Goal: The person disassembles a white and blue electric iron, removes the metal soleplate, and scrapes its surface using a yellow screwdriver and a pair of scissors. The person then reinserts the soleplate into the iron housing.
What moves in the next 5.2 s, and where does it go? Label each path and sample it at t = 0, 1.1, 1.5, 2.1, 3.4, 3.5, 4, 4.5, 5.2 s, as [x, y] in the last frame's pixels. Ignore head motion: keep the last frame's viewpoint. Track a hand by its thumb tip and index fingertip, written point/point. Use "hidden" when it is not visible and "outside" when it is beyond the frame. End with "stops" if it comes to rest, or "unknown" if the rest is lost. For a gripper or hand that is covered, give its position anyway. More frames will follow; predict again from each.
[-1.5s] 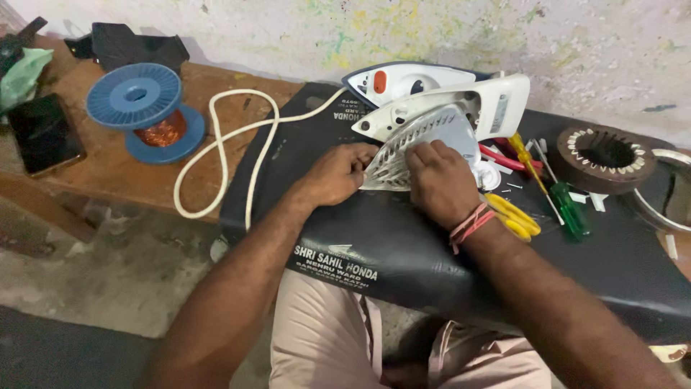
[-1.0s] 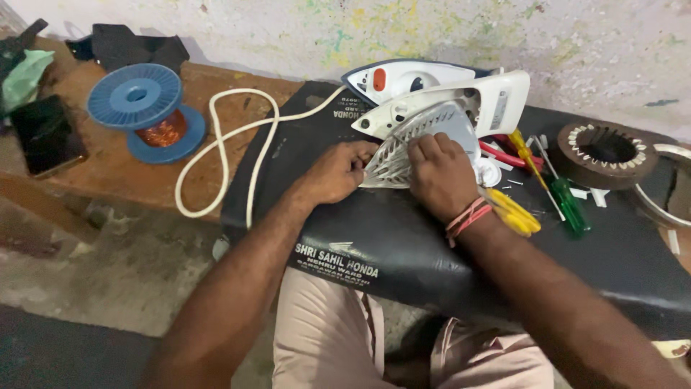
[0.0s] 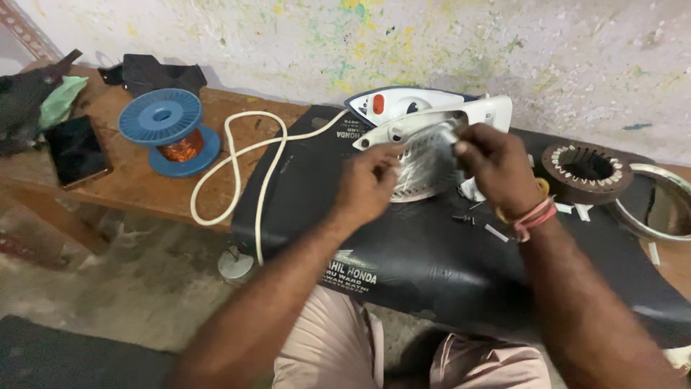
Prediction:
yellow-handled scissors: [486, 173] [467, 193] [466, 191] [461, 185] [374, 163] [375, 156] [376, 145] [376, 152] [361, 146]
left hand: [392, 170]/[397, 150] [437, 173]/[424, 170] [409, 150]/[404, 150] [349, 148]/[350, 143] [397, 172]/[414, 144] [403, 168]/[418, 143] [401, 158]/[414, 145] [402, 161]/[410, 149] [392, 164]/[399, 155]
right hand: [458, 147]/[453, 139] [444, 185]/[442, 179] [443, 190]/[442, 181] [448, 182]/[445, 174] [466, 165]/[471, 165] [467, 164]/[471, 163] [464, 168]/[469, 168] stops

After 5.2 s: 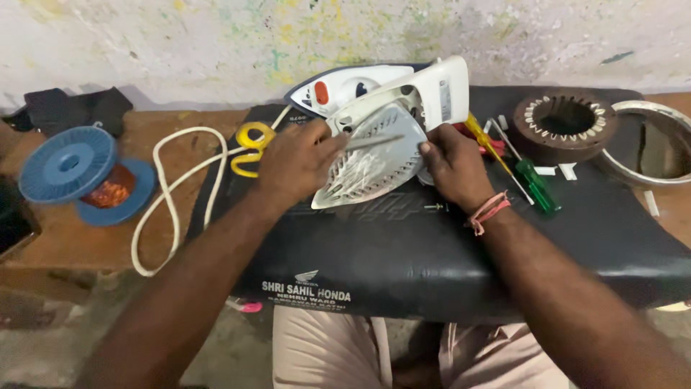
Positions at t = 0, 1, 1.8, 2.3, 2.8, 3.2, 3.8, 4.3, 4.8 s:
yellow-handled scissors: [303, 149] [301, 165] [313, 174] [307, 157] [308, 177] [307, 180] [311, 180] [309, 156] [316, 169]
left hand: [341, 162]/[348, 151] [334, 181]/[351, 171] [347, 182]/[362, 168] [348, 174]/[361, 164] [335, 182]/[353, 173] [336, 187]/[355, 174] [340, 181]/[356, 170] [341, 172]/[351, 163] [343, 179]/[358, 166]

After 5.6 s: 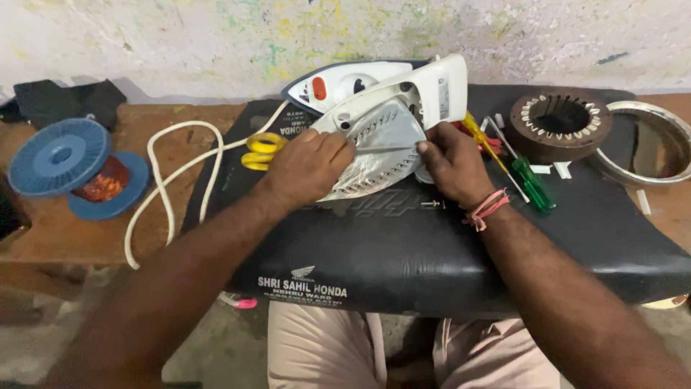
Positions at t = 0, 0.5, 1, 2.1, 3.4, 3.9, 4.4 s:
yellow-handled scissors: [313, 152] [328, 150] [332, 169] [328, 180] [327, 179] [325, 181] [324, 172]
left hand: [343, 166]/[353, 151] [359, 154]/[372, 130] [372, 178]/[378, 165] [369, 193]/[377, 182] [361, 189]/[369, 181] [364, 190]/[371, 182] [360, 180]/[370, 166]

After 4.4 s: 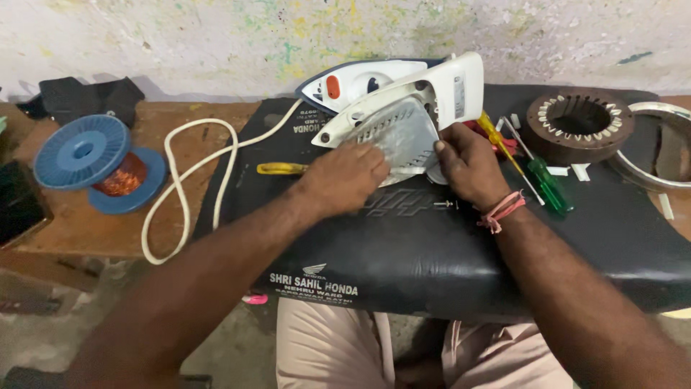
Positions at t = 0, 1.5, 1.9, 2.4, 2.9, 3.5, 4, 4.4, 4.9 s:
yellow-handled scissors: [335, 170] [343, 158] [345, 156] [342, 170] [339, 166] [340, 142] [341, 161] [348, 150] [392, 174]
left hand: [371, 178]/[381, 164] [381, 164]/[389, 153] [381, 158]/[388, 150] [384, 176]/[389, 169] [374, 173]/[385, 160] [384, 143]/[390, 135] [376, 165]/[387, 152] [370, 128]/[369, 124] [406, 121]/[404, 121]
right hand: [439, 146]/[440, 146] [440, 142]/[440, 142] [442, 143]/[441, 143] [438, 145]/[440, 145] [437, 148]/[439, 147] [442, 145]/[443, 145] [440, 142]/[441, 144] [441, 144]/[445, 145] [451, 133]/[453, 132]

